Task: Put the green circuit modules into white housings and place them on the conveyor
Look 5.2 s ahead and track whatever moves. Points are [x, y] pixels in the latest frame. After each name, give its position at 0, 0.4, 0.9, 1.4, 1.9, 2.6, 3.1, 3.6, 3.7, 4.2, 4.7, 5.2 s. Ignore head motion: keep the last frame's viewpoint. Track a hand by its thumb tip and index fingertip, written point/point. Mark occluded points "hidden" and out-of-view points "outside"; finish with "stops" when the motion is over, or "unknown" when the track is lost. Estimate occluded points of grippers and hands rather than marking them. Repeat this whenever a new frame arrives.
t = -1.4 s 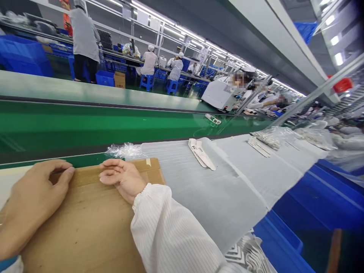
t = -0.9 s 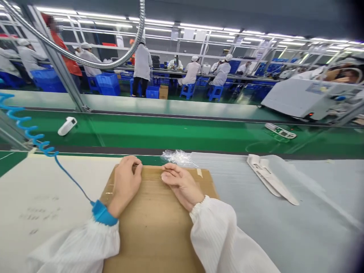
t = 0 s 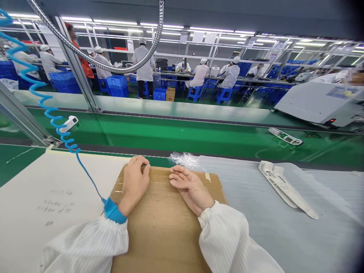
left hand: [147, 165]/[149, 166] [146, 165]/[149, 166] [140, 170]/[148, 162] [140, 172]/[148, 163] [144, 165]/[148, 162] [139, 171]/[149, 163] [141, 169]/[150, 164] [141, 167]/[149, 161] [140, 168]/[149, 162] [145, 164]/[149, 163] stops

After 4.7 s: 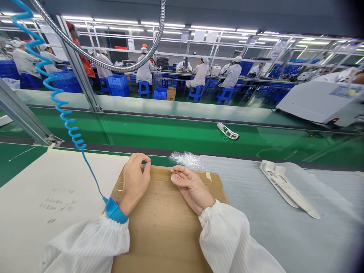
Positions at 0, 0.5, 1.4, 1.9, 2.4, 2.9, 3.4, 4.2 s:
green circuit module in white shell: [228, 131] [228, 131] [228, 131] [202, 129] [169, 158] [168, 173] [142, 158] [145, 158]
white housing cover: [280, 184] [280, 184] [280, 184] [280, 184] [280, 184] [280, 184] [280, 184] [238, 166]
left hand: [146, 164]/[150, 163] [143, 163]/[150, 161] [145, 165]/[150, 164] [146, 165]/[152, 164] [162, 167]/[163, 155] [167, 177]/[171, 176] [155, 158]/[157, 165] [164, 163]/[159, 163]
right hand: [172, 178]/[176, 169] [172, 178]/[175, 169] [174, 177]/[175, 167] [206, 135]/[205, 132] [184, 147]/[180, 146] [182, 166]/[181, 168] [200, 159]/[201, 161] [237, 159]/[239, 159]

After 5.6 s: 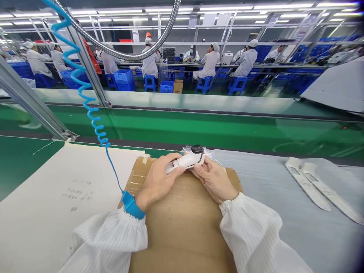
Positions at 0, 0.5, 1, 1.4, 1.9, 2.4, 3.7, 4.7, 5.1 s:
green circuit module in white shell: [187, 163] [198, 167] [187, 168] [181, 170] [174, 170] [189, 167] [204, 173] [200, 170] [189, 174]
white housing cover: [185, 160] [199, 169] [186, 167] [181, 172] [176, 171] [190, 169] [204, 176] [200, 172] [187, 172]
left hand: [182, 167]/[185, 158] [192, 182]/[194, 171] [192, 179]/[185, 161] [196, 172]/[193, 160] [197, 174]/[190, 158] [196, 178]/[189, 160] [201, 184]/[197, 171] [199, 175]/[199, 180] [191, 162]/[193, 183]
right hand: [195, 162]/[189, 152] [216, 148]/[199, 154] [203, 153]/[190, 157] [195, 160]/[187, 163] [192, 160]/[183, 162] [205, 154]/[198, 158] [213, 152]/[209, 160] [210, 151]/[202, 158] [202, 159]/[191, 155]

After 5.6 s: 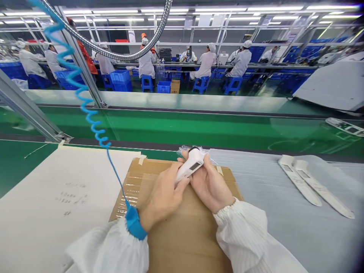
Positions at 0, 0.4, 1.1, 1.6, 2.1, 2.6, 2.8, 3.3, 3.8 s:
green circuit module in white shell: hidden hidden [131, 148] [131, 130] [118, 118] [58, 119] stops
white housing cover: hidden hidden [132, 148] [131, 130] [118, 118] [58, 119] stops
left hand: [190, 178]/[190, 170] [181, 178]/[189, 166] [161, 158]/[158, 146] [142, 133]/[141, 134] [125, 120]/[123, 122] [160, 160]/[161, 157] [164, 164]/[165, 162] [159, 161]/[159, 160] [159, 161]/[159, 158]
right hand: [206, 150]/[188, 152] [206, 151]/[195, 153] [204, 152]/[191, 149] [193, 157]/[189, 152] [192, 158]/[189, 152] [189, 162]/[188, 154] [185, 170]/[188, 156] stops

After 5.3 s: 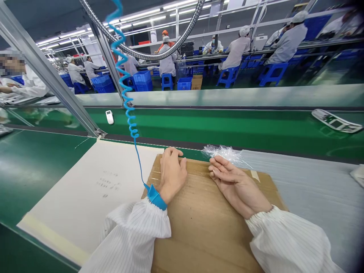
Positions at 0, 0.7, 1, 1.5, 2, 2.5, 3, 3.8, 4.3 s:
left hand: [182, 159]/[183, 156] [182, 159]/[183, 156] [182, 159]/[183, 156] [182, 159]/[183, 156] [182, 159]/[183, 157] [182, 159]/[183, 157] [183, 159]/[183, 158] [177, 166]/[184, 157] [174, 164]/[184, 155]

